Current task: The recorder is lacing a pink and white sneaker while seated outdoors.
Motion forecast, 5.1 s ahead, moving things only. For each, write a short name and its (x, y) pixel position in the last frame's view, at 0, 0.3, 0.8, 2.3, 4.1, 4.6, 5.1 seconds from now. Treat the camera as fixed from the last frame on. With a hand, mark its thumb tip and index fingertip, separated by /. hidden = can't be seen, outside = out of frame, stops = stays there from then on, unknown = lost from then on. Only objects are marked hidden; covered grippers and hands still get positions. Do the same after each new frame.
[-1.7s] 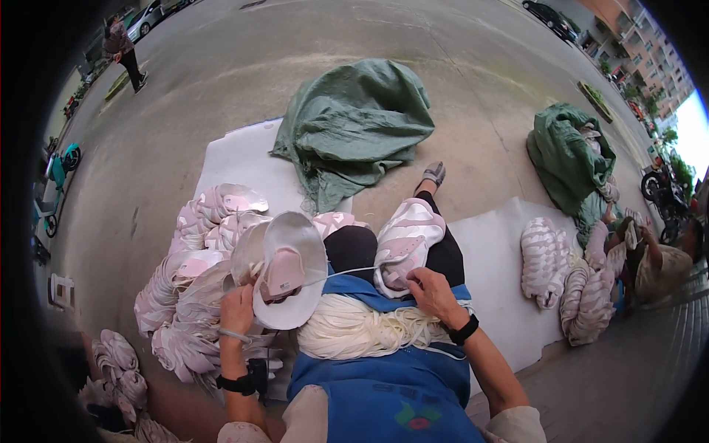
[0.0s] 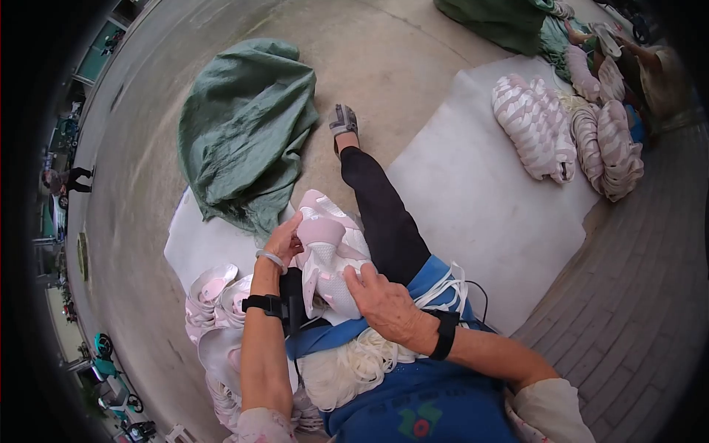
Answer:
flat white shoelace: hidden hidden hidden (434, 290) (591, 266) (406, 320) (385, 324)
left hand: (298, 211)/(309, 221) (314, 208)/(315, 215) (303, 218)/(312, 220) (347, 307)/(352, 274) (416, 334)/(414, 305) (420, 339)/(415, 296) (277, 352)/(293, 350)
right hand: (366, 296)/(352, 268) (370, 295)/(361, 270) (370, 276)/(364, 260) (454, 286)/(453, 285) (701, 187)/(700, 183) (435, 309)/(429, 316) (476, 305)/(473, 302)

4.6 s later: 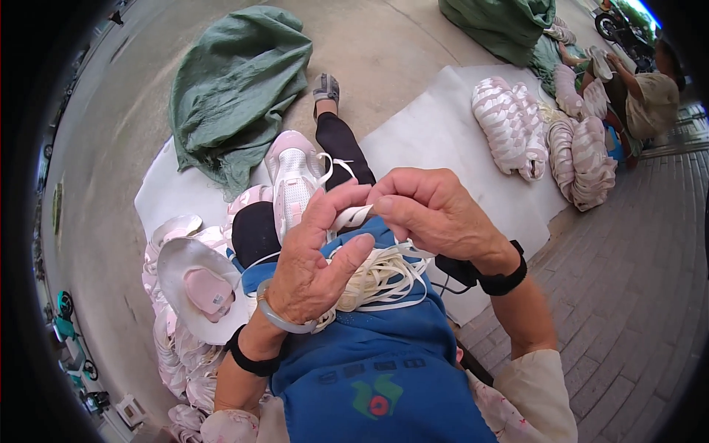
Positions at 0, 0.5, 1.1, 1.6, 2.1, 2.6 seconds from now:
flat white shoelace: (354, 216) (334, 226) (338, 231) (247, 242) (331, 330) (300, 324)
left hand: (367, 241)/(366, 196) (222, 235)/(238, 241) (143, 257)/(155, 277) (91, 325)/(116, 341) (216, 369)/(212, 370) (259, 334)/(250, 325)
right hand: (383, 203)/(377, 216) (428, 231)/(426, 233) (546, 170)/(532, 176) (397, 239)/(395, 231) (448, 254)/(447, 257) (354, 306)/(354, 301)

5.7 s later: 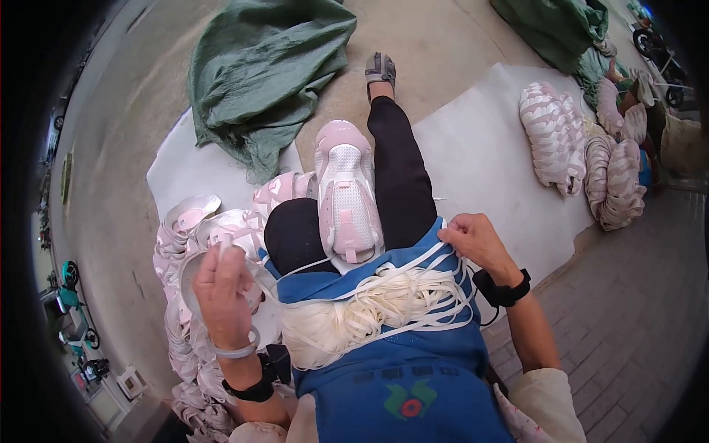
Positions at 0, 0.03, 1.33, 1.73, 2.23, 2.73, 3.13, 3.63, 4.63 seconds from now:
flat white shoelace: (371, 278) (371, 278) (391, 262) (396, 199) (344, 239) (364, 247) (358, 252) (335, 256) (339, 262)
left hand: (228, 253)/(242, 264) (255, 256)/(267, 265) (341, 269)/(356, 280) (298, 255)/(316, 255) (330, 240)/(357, 242) (373, 264)/(379, 269) (364, 271)/(375, 268) (294, 250)/(347, 260) (354, 271)/(365, 282)
right hand: (441, 233)/(451, 243) (442, 231)/(452, 240) (436, 212)/(434, 212) (376, 226)/(365, 218) (368, 261)/(365, 247) (365, 246)/(359, 243) (370, 238)/(357, 238) (357, 241)/(349, 242) (348, 256)/(344, 252)

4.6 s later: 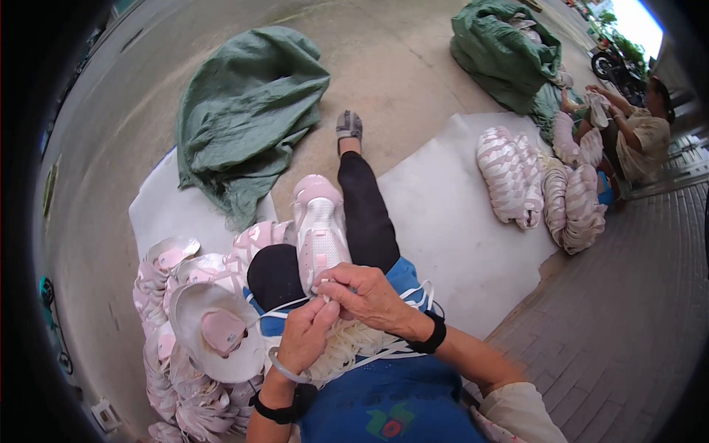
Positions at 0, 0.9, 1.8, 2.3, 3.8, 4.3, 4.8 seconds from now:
flat white shoelace: (316, 297) (319, 313) (338, 287) stops
left hand: (329, 303)/(339, 315) (223, 302)/(236, 306) (310, 241)/(307, 234) (313, 235)/(311, 230) (313, 235)/(311, 229) (306, 240)/(301, 235) (307, 238)/(304, 233)
right hand: (324, 290)/(320, 288) (376, 229)/(373, 236) (334, 235)/(335, 233) (331, 234)/(334, 231) (328, 232)/(331, 231) (326, 231)/(325, 228) (327, 234)/(321, 226)

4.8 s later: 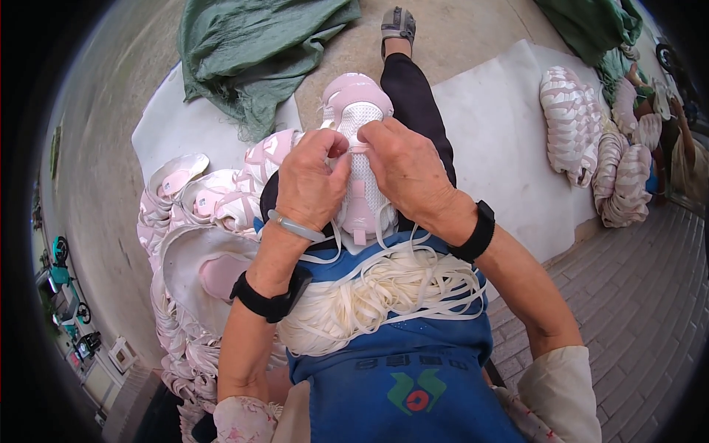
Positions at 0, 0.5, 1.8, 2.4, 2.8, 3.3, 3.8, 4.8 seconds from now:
pink and white sneaker upper: (359, 158) (359, 159) (352, 204) (352, 204) (352, 204) (365, 199) (376, 214) (376, 214)
flat white shoelace: (379, 227) (378, 224) (328, 260) (348, 246) (305, 261) (177, 258) (128, 254) (307, 251)
left hand: (346, 156)/(342, 148) (333, 154)/(328, 149) (313, 236)/(308, 214) (358, 241)/(367, 218) (223, 254)/(268, 249) unknown
right hand: (375, 154)/(368, 142) (387, 145)/(385, 132) (340, 227)/(325, 213) (353, 232)/(344, 217) (399, 198)/(396, 190) (369, 228)/(380, 211) (408, 216)/(417, 195) (430, 252)/(416, 222)

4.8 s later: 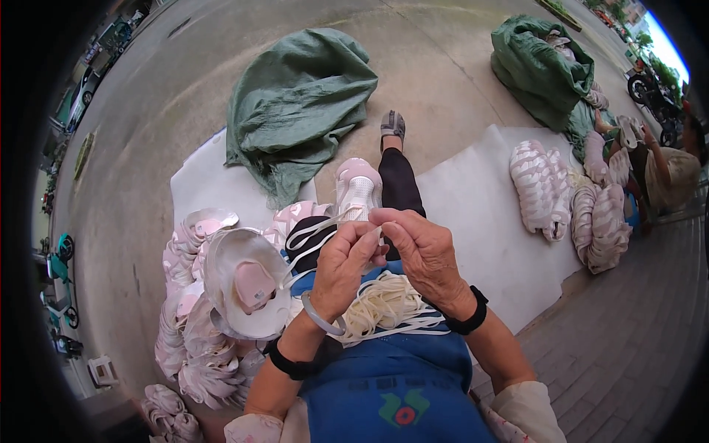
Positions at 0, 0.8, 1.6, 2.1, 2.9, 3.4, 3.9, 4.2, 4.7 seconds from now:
pink and white sneaker upper: (358, 199) (358, 199) (351, 210) (352, 215) (357, 210) stops
flat white shoelace: (323, 228) (372, 198) (353, 209) stops
left hand: (371, 232)/(380, 233) (235, 217)/(246, 213) (333, 204)/(332, 202) (351, 221)/(348, 225) (337, 215)/(335, 219) (340, 209)/(337, 213) (343, 207)/(336, 212) (342, 207)/(337, 212) (347, 224)/(339, 204)
right hand: (386, 226)/(379, 214) (564, 185)/(560, 174) (382, 206)/(384, 208) (401, 211)/(394, 204) (365, 222)/(366, 221) (376, 216)/(376, 211) (382, 211)/(383, 212) (380, 211)/(382, 211) (375, 210)/(380, 214)

